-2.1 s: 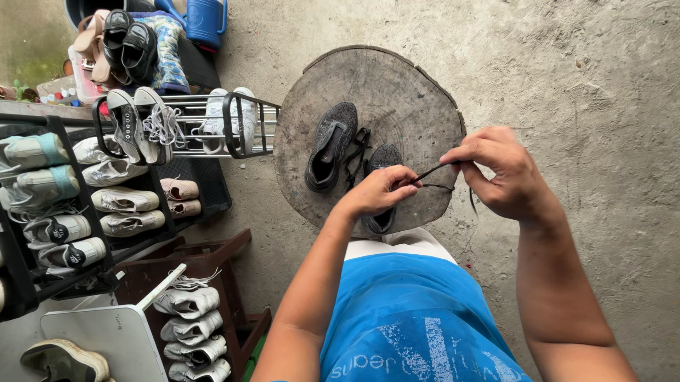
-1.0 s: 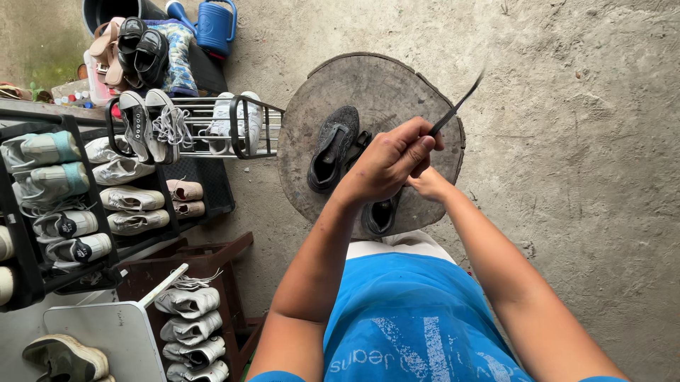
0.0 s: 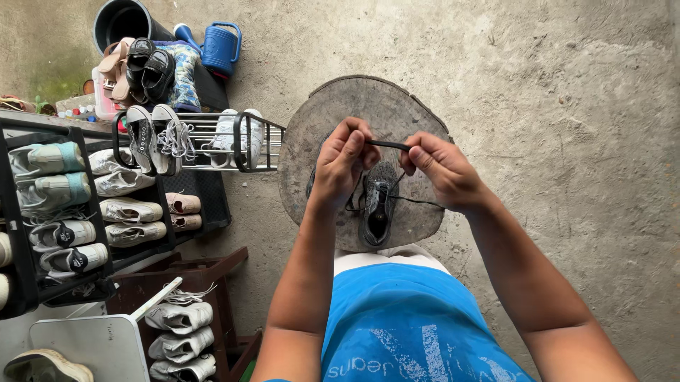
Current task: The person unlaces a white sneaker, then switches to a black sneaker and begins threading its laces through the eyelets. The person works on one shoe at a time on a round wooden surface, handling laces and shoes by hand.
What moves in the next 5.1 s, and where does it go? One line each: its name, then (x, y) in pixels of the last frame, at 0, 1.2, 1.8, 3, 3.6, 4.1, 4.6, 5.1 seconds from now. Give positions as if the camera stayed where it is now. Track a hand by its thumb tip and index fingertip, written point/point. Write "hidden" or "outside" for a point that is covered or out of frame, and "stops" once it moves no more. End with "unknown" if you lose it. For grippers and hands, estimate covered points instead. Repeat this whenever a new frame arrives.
black shoelace: (397, 151) (389, 193) (387, 194) (356, 183) (371, 184) (372, 179) (373, 188) (359, 190)
left hand: (356, 133)/(367, 136) (382, 198)/(375, 194) (378, 196)/(378, 194) (338, 145)/(335, 134) (362, 178)/(358, 176) (363, 179)/(365, 168) (376, 192)/(365, 188) (354, 189)/(351, 191)
right hand: (414, 151)/(405, 164) (390, 195)/(391, 194) (389, 195)/(390, 193) (386, 196)/(392, 195) (386, 198)/(392, 194) (385, 197)/(389, 188) (383, 199)/(388, 187) (383, 195)/(388, 182)

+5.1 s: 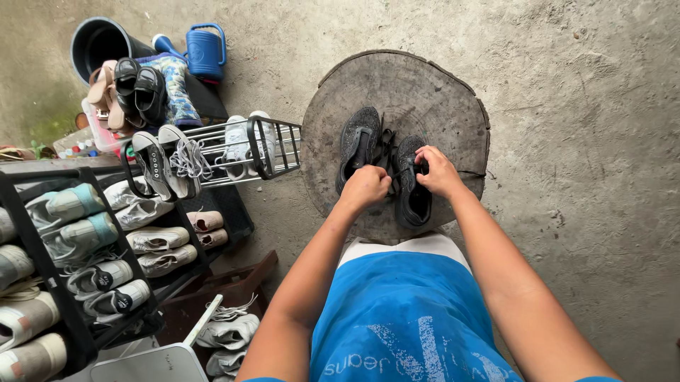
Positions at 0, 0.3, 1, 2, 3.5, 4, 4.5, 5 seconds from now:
black knit sneaker: (412, 181) (414, 185) (419, 181) (419, 173) (419, 172) (420, 173) (426, 171) (425, 170)
black shoelace: (394, 176) (424, 165) (474, 120) (429, 168) (428, 170) (449, 170) (443, 168) (434, 168)
left hand: (390, 176)/(385, 178) (420, 163)/(416, 170) (475, 102)/(477, 80) (425, 171)/(419, 171) (427, 170)/(421, 171) (420, 175)/(419, 172) (420, 175)/(420, 150) (420, 178)/(407, 161)
right hand: (417, 175)/(420, 160) (423, 179)/(433, 168) (431, 178)/(430, 170) (432, 175)/(428, 169) (433, 173)/(430, 172) (480, 168)/(481, 168) (454, 171)/(456, 172) (440, 179)/(441, 171)

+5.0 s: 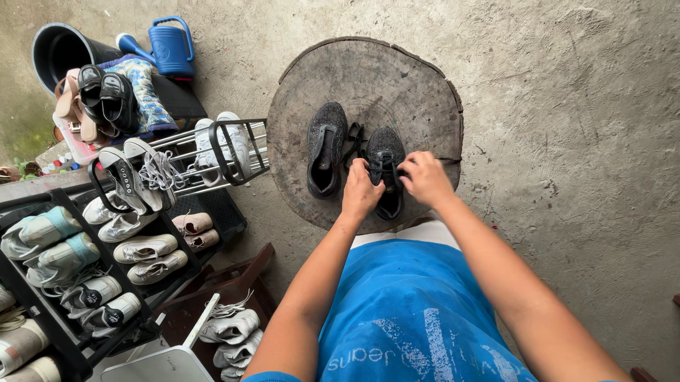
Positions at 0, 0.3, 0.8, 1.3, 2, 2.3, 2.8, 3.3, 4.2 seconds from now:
black shoelace: (397, 167) (413, 165) (399, 165) (403, 168) (402, 169) (401, 162) (408, 170) (416, 179) (390, 169)
left hand: (381, 181)/(365, 164) (379, 182)/(363, 163) (379, 169)/(379, 158) (383, 168)/(386, 158) (387, 167)/(387, 155) (385, 181)/(377, 159) (377, 178)/(373, 165) stops
right hand: (404, 177)/(404, 169) (427, 172)/(429, 169) (405, 169)/(405, 167) (407, 170)/(409, 170) (405, 167)/(402, 171) (404, 171)/(406, 161) (411, 169)/(417, 176) (461, 226)/(478, 228) (395, 169)/(391, 168)

